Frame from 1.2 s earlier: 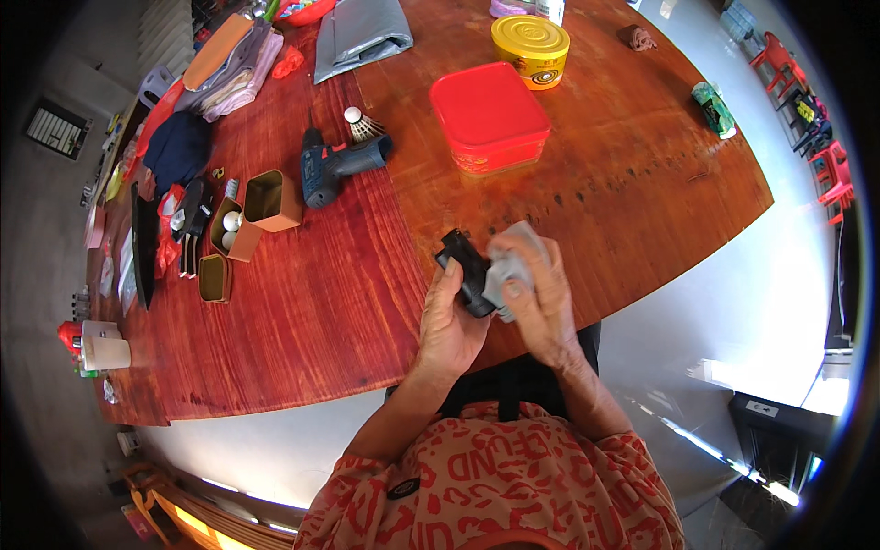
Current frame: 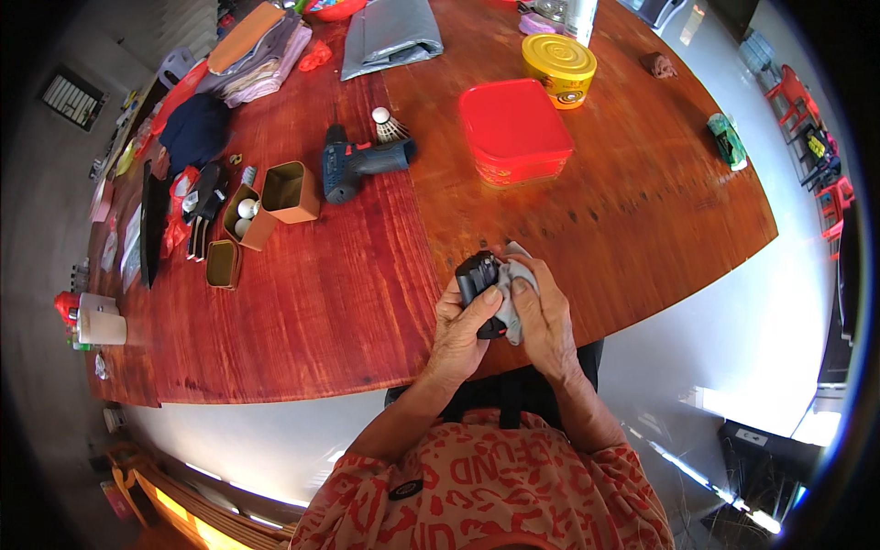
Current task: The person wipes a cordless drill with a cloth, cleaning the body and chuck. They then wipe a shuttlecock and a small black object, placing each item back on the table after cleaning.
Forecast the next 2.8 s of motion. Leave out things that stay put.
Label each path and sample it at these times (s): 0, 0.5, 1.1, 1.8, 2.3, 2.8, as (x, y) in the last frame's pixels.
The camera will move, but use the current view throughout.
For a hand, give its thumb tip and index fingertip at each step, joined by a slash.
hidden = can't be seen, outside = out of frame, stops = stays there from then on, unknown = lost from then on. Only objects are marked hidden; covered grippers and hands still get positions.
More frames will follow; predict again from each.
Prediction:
black Bosch drill battery: (478, 289) (462, 284) (458, 277) (470, 283) (465, 293) (463, 306)
light grey wiping cloth: (513, 296) (493, 322) (512, 283) (526, 290) (518, 293) (498, 307)
left hand: (484, 287)/(488, 257) (434, 269)/(461, 248) (415, 258)/(454, 255) (435, 260)/(465, 252) (436, 266)/(475, 247) (440, 283)/(481, 261)
right hand: (515, 288)/(511, 258) (505, 302)/(491, 286) (501, 295)/(520, 270) (511, 315)/(520, 283) (509, 310)/(515, 279) (498, 301)/(493, 283)

